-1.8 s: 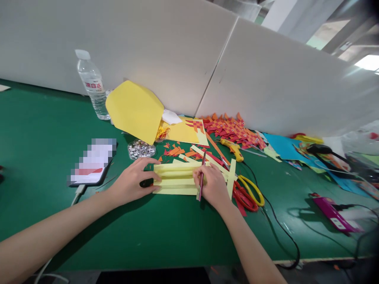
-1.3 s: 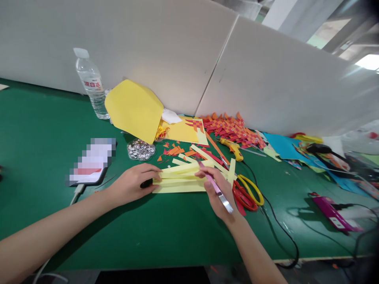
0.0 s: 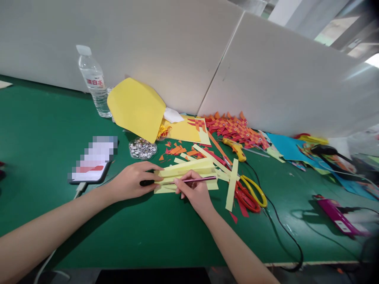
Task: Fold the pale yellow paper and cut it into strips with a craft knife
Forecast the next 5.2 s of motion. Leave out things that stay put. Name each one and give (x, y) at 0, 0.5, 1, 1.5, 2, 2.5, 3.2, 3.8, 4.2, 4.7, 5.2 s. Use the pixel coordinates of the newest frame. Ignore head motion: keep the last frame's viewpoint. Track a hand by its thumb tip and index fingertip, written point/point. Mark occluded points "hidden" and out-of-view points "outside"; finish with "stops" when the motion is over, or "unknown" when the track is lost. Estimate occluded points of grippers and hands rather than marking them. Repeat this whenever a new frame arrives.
pink craft knife: (192, 181) (193, 180) (205, 180) (210, 180) (214, 179) (225, 180) (234, 179) (238, 182) (193, 180) (189, 182) (194, 182)
right hand: (174, 180)/(182, 183) (175, 180)/(183, 183) (187, 179)/(195, 183) (193, 180)/(200, 183) (199, 178)/(205, 182) (209, 178)/(215, 182) (219, 177)/(225, 182) (216, 178)/(222, 184) (175, 179)/(182, 183) (170, 182)/(176, 186) (175, 181)/(183, 185)

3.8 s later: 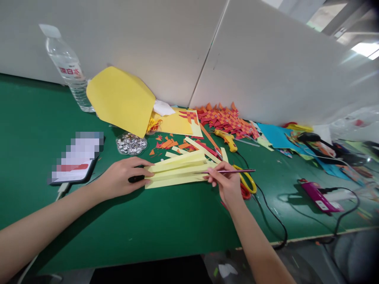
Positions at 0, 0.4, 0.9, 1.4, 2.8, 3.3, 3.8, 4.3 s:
folded pale yellow paper: (176, 170) (176, 166) (176, 166) (176, 168) (176, 169) (176, 169) (176, 170) (168, 173)
pink craft knife: (229, 171) (184, 172) (180, 175) (185, 174) (203, 172) (210, 170) (216, 170) (204, 179)
right hand: (207, 169)/(213, 174) (165, 172)/(173, 176) (159, 176)/(167, 179) (166, 174)/(174, 178) (184, 172)/(191, 175) (194, 171)/(201, 173) (200, 170)/(206, 173) (187, 179)/(194, 182)

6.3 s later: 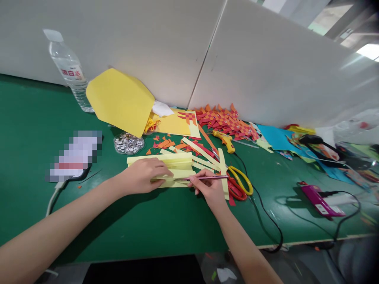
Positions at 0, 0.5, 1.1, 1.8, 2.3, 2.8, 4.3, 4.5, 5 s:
pink craft knife: (204, 178) (210, 177) (225, 177) (211, 177) (217, 176) (234, 177) (234, 177) (239, 180) (213, 179)
right hand: (191, 176)/(194, 180) (196, 175)/(200, 180) (209, 173)/(213, 178) (197, 175)/(200, 179) (203, 174)/(208, 179) (218, 171)/(221, 179) (216, 172)/(220, 178) (218, 173)/(221, 179) (197, 177)/(201, 181)

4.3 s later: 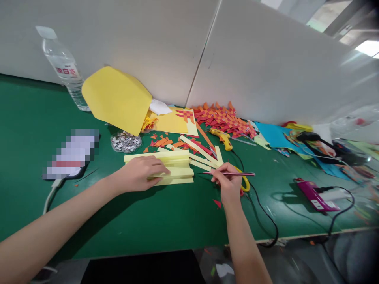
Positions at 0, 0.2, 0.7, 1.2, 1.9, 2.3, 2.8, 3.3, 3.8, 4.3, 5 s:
pink craft knife: (230, 174) (235, 176) (209, 175) (227, 176) (203, 179) (210, 176) (202, 179) (216, 176) (227, 178) (199, 179) (203, 179)
right hand: (212, 169)/(216, 175) (214, 169)/(217, 176) (194, 174)/(198, 178) (208, 171)/(212, 178) (189, 177)/(193, 180) (195, 172)/(200, 178) (188, 177)/(193, 180) (200, 172)/(204, 179) (205, 173)/(210, 180) (186, 176)/(190, 181) (188, 175)/(192, 180)

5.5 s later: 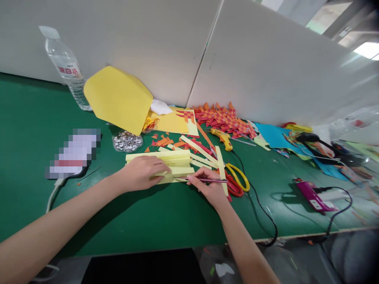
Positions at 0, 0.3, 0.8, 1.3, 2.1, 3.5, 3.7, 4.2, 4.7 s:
folded pale yellow paper: (166, 166) (165, 166) (165, 166) (165, 166) (166, 165) (173, 164) stops
pink craft knife: (204, 180) (196, 179) (196, 177) (198, 178) (194, 191) (199, 167) (197, 168) (204, 166) (201, 167)
right hand: (188, 177)/(192, 181) (181, 177)/(185, 180) (181, 174)/(186, 179) (182, 175)/(187, 179) (185, 189)/(179, 185) (187, 165)/(191, 170) (185, 165)/(190, 170) (193, 162)/(197, 169) (191, 163)/(194, 170)

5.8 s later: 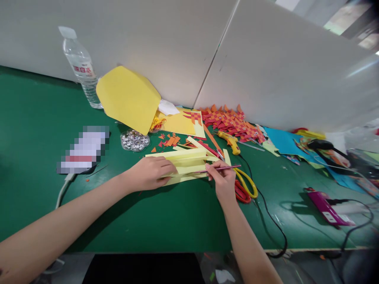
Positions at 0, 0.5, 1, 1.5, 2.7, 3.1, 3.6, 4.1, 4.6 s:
pink craft knife: (217, 169) (204, 170) (217, 169) (211, 169) (203, 166) (200, 168) (199, 168) (200, 167) (197, 168)
left hand: (169, 176)/(175, 174) (169, 175)/(175, 174) (168, 176)/(175, 173) (151, 176)/(166, 169) (155, 178)/(177, 169) (157, 179)/(176, 171) (157, 181)/(175, 175) stops
right hand: (206, 164)/(209, 173) (194, 167)/(197, 173) (204, 165)/(207, 172) (202, 165)/(205, 172) (192, 162)/(195, 170) (188, 163)/(192, 172) (188, 163)/(191, 172) (191, 162)/(194, 169) (182, 164)/(187, 171)

